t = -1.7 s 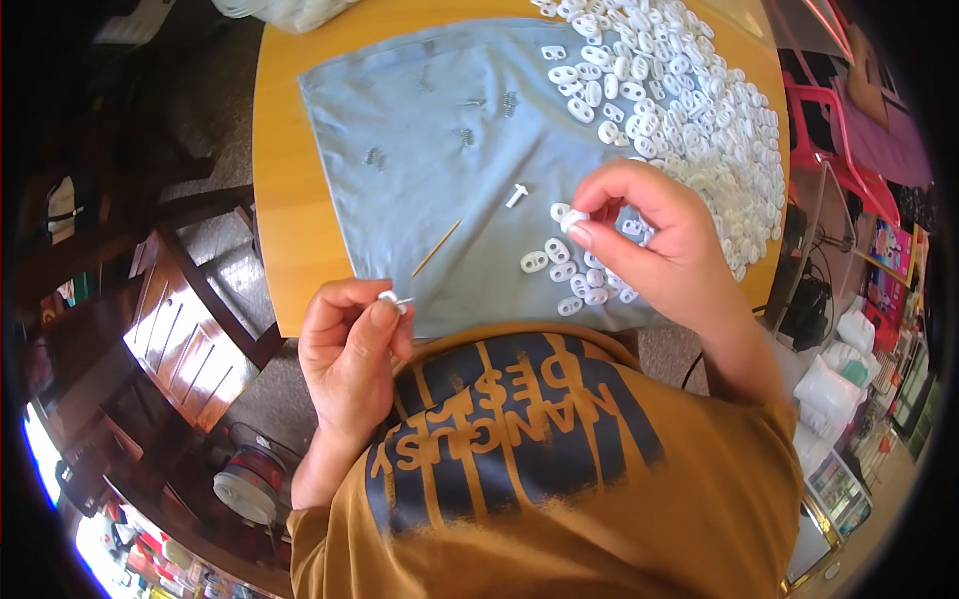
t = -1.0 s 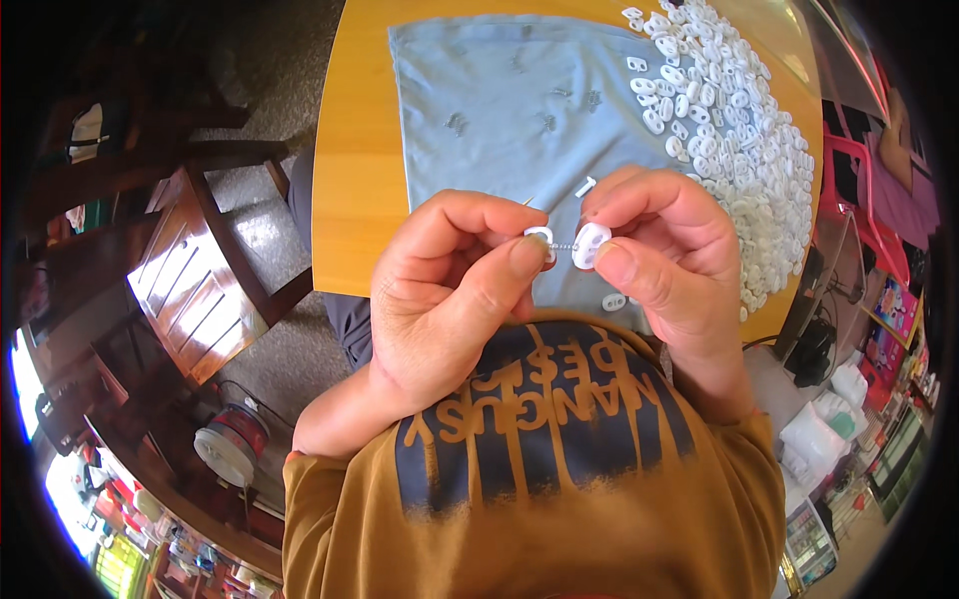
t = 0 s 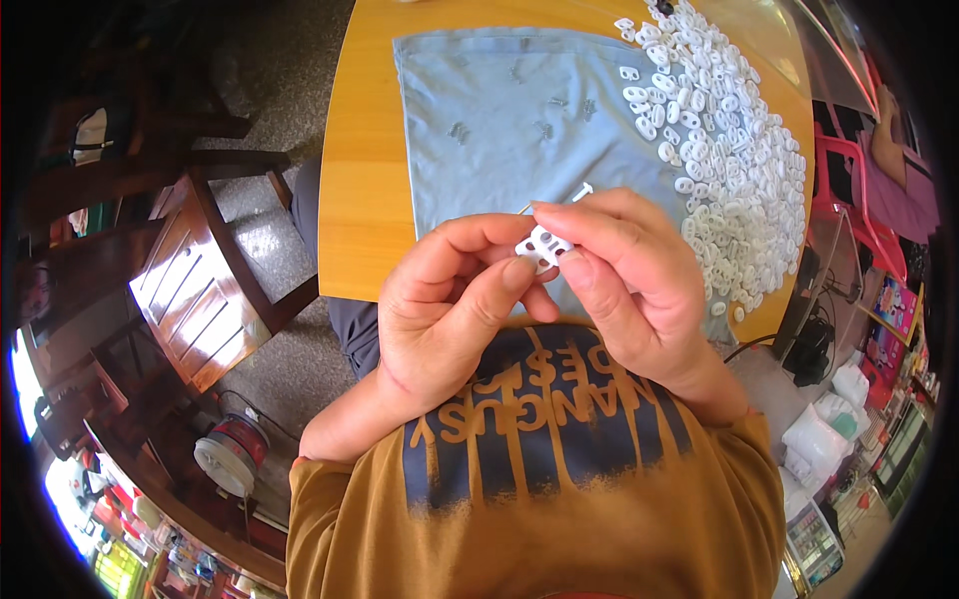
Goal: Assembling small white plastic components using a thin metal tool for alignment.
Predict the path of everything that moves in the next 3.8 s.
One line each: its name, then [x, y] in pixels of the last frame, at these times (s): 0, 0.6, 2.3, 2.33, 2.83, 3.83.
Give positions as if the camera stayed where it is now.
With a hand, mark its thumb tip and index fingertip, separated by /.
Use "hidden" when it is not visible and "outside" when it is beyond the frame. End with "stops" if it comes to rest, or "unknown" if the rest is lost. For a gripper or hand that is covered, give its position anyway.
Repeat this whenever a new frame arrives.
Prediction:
left hand: [518, 274]/[527, 224] [528, 281]/[538, 212] [484, 132]/[477, 94] [496, 153]/[489, 117] [622, 247]/[658, 235] [577, 283]/[586, 264]
right hand: [564, 266]/[546, 217] [553, 273]/[538, 196] [816, 533]/[718, 589] [814, 534]/[709, 586] [819, 523]/[725, 555] [623, 267]/[620, 231]

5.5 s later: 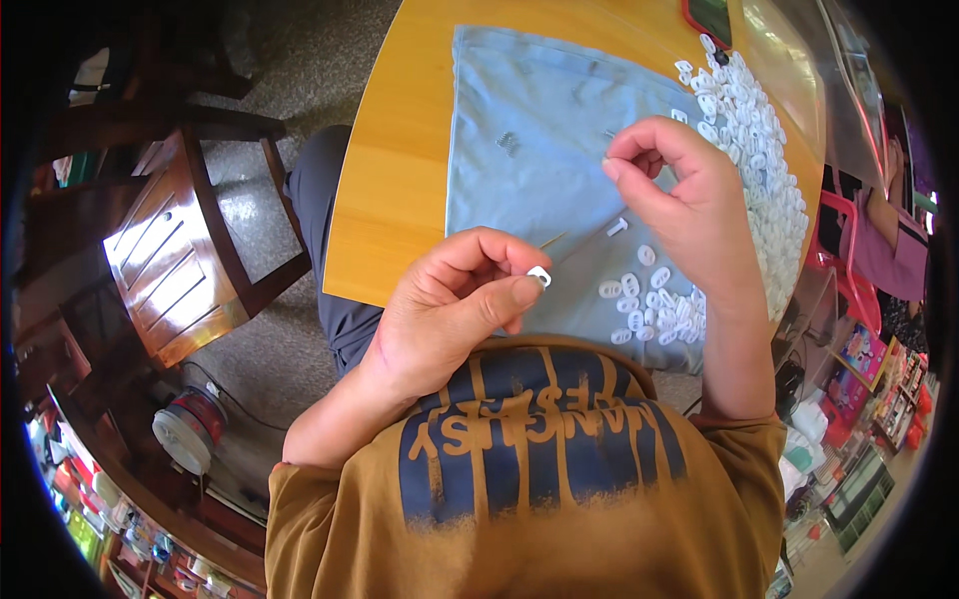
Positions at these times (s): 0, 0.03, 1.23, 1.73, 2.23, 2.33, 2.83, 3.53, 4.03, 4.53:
white plastic cord-lock insert: [539, 277] [541, 277] [580, 284] [586, 284] [575, 280] [572, 276] [566, 284] [546, 282] [523, 267] [526, 267]
tiny metal spring: [605, 162] [607, 165] [590, 296] [595, 292] [585, 283] [583, 283] [577, 284] [551, 276] [534, 270] [537, 273]
left hand: [534, 285]/[537, 267] [535, 284]/[537, 267] [564, 299]/[578, 262] [563, 299]/[578, 268] [559, 296]/[570, 272] [561, 292]/[570, 267] [551, 292]/[557, 265] [528, 302]/[540, 270] [514, 281]/[515, 242] [517, 276]/[515, 240]
right hand: [619, 170]/[625, 165] [623, 173]/[626, 167] [609, 303]/[618, 284] [607, 295]/[620, 282] [597, 290]/[606, 275] [594, 288]/[606, 271] [593, 282]/[603, 255] [577, 288]/[589, 263] [640, 267]/[650, 245] [671, 285]/[685, 274]

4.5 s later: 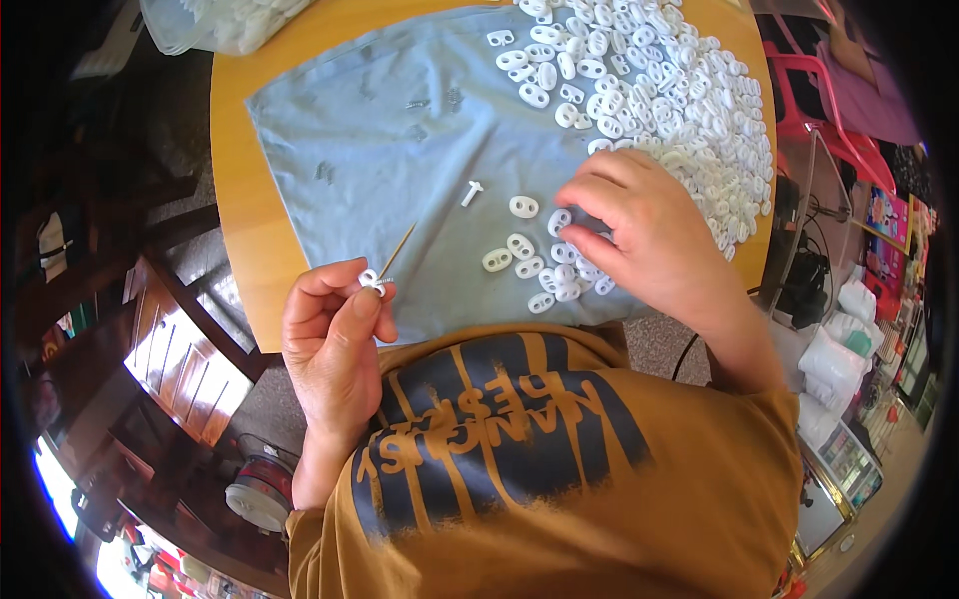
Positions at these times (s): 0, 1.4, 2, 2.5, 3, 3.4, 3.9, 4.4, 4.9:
white plastic cord-lock insert: [372, 282] [352, 292] [360, 286] [361, 296] [357, 301] [364, 296] [371, 292] [374, 306] [375, 322]
white oval cord-lock shell: [560, 223] [389, 268] [391, 269] [390, 276] [393, 278] [383, 277] [379, 284] [367, 290] [367, 303]
left hand: [363, 294]/[353, 261] [363, 306]/[340, 269] [372, 302]/[348, 261] [372, 315]/[348, 274] [367, 314]/[344, 277] [373, 312]/[351, 277] [378, 314]/[360, 270] [375, 330]/[351, 240] [372, 342]/[357, 254]
right hand: [575, 225]/[585, 207] [414, 269]/[380, 224] [413, 278]/[386, 235] [408, 286]/[383, 247] [406, 287]/[385, 249] [402, 282]/[366, 253] [400, 283]/[366, 257] [393, 318]/[328, 256] [395, 338]/[318, 271]

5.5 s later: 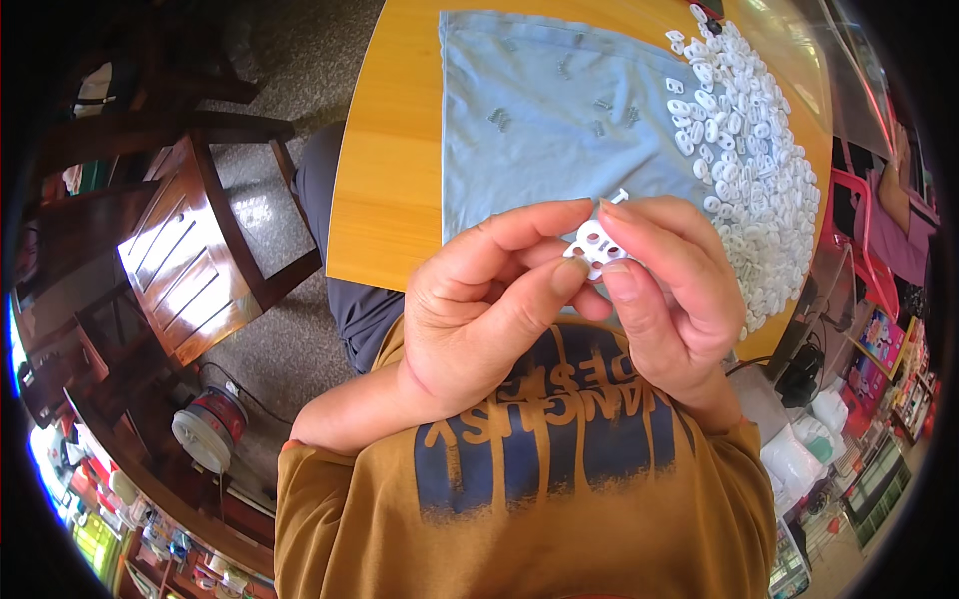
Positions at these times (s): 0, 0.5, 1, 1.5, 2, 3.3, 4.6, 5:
white plastic cord-lock insert: [583, 259] [581, 254] [552, 260] [581, 267] stops
white oval cord-lock shell: [601, 244] [604, 232] [651, 207] [661, 203] [652, 207] [648, 200] [634, 210] [632, 211]
thin pointed pick tool: [563, 209] [563, 209] [563, 209] [563, 209] hidden [607, 252] stops
left hand: [566, 278]/[581, 201] [564, 265]/[574, 206] [538, 271]/[550, 245] [536, 263]/[564, 240] [512, 242]/[522, 229] [572, 289]/[590, 248] [573, 279]/[590, 247] [571, 280]/[585, 249]
right hand: [615, 261]/[604, 208] [618, 255]/[613, 202] [657, 235]/[661, 180] [687, 221]/[665, 177] [687, 213]/[639, 163] [681, 207]/[636, 155] [661, 223]/[622, 171] [666, 225]/[625, 176]

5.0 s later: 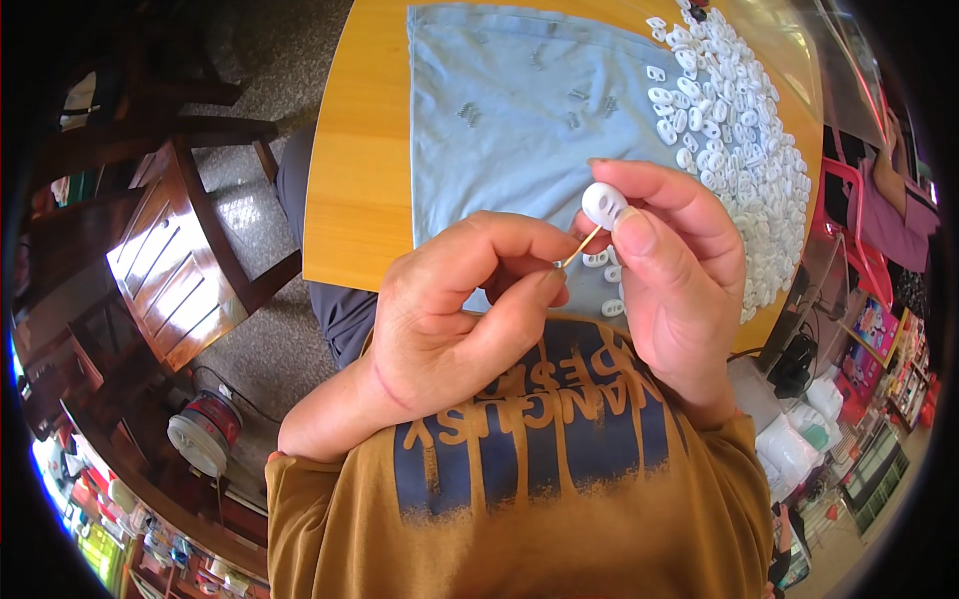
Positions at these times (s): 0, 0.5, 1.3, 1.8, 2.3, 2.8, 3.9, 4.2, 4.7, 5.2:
white oval cord-lock shell: [605, 205] [597, 226] [600, 222] [590, 238] [575, 249] [566, 251] [575, 273] [597, 252] [595, 246] hidden
tiny metal spring: hidden hidden hidden hidden hidden hidden hidden [563, 260] [555, 245] [603, 231]
thin pointed pick tool: [580, 247] [576, 244] [576, 248] [566, 257] [558, 265] [545, 273] [547, 265] [548, 263] [541, 250] [525, 227]
left hand: [544, 278]/[558, 246] [522, 270]/[545, 245] [510, 269]/[542, 250] [529, 266]/[549, 247] [524, 271]/[535, 263] [522, 280]/[529, 276] [513, 262]/[545, 247] [513, 264]/[539, 252] [509, 259]/[529, 244] [487, 244]/[501, 226]
right hand: [641, 220]/[597, 169] [614, 255]/[601, 195] [619, 243]/[602, 189] [601, 258]/[593, 205] [592, 267]/[580, 219] [586, 269]/[562, 231] [575, 241]/[573, 255] [602, 231]/[605, 226] [626, 208]/[580, 223] [625, 226]/[606, 223]

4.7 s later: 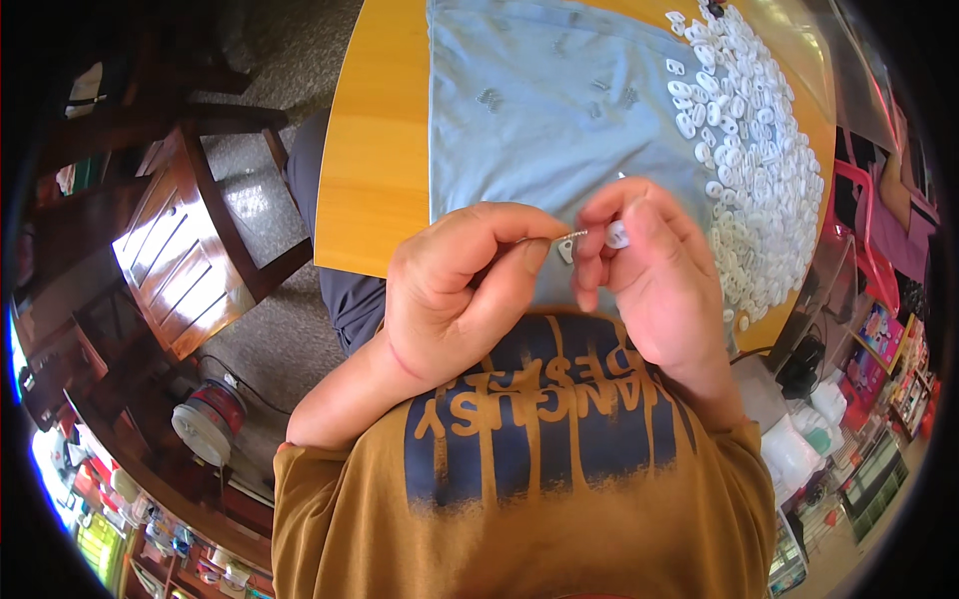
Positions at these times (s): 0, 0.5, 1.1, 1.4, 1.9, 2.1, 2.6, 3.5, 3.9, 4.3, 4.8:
white plastic cord-lock insert: [566, 250] [566, 250] [566, 250] [566, 250] hidden hidden hidden hidden hidden [565, 450] [547, 449]
tiny metal spring: [577, 234] [626, 220] [659, 265] [638, 344] hidden hidden hidden hidden hidden [609, 453] [559, 461]
thin pointed pick tool: [563, 238] [543, 214] [488, 202] stops
left hand: [529, 246]/[550, 231] [506, 231]/[522, 213] [465, 224]/[480, 190] [527, 267]/[554, 258] [561, 257]/[554, 252] [565, 240]/[554, 240] [561, 239]/[560, 239] [555, 226]/[554, 213] [580, 270]/[574, 260] [551, 460]/[559, 435] [535, 458]/[536, 440]
right hand: [650, 198]/[602, 211] [649, 216]/[629, 212] [693, 245]/[658, 256] [678, 318]/[643, 337] [534, 437]/[532, 436] [523, 438]/[521, 435] [526, 449]/[522, 444] [528, 427]/[523, 426] [602, 415]/[594, 421] [637, 455]/[617, 443] [586, 465]/[573, 452]

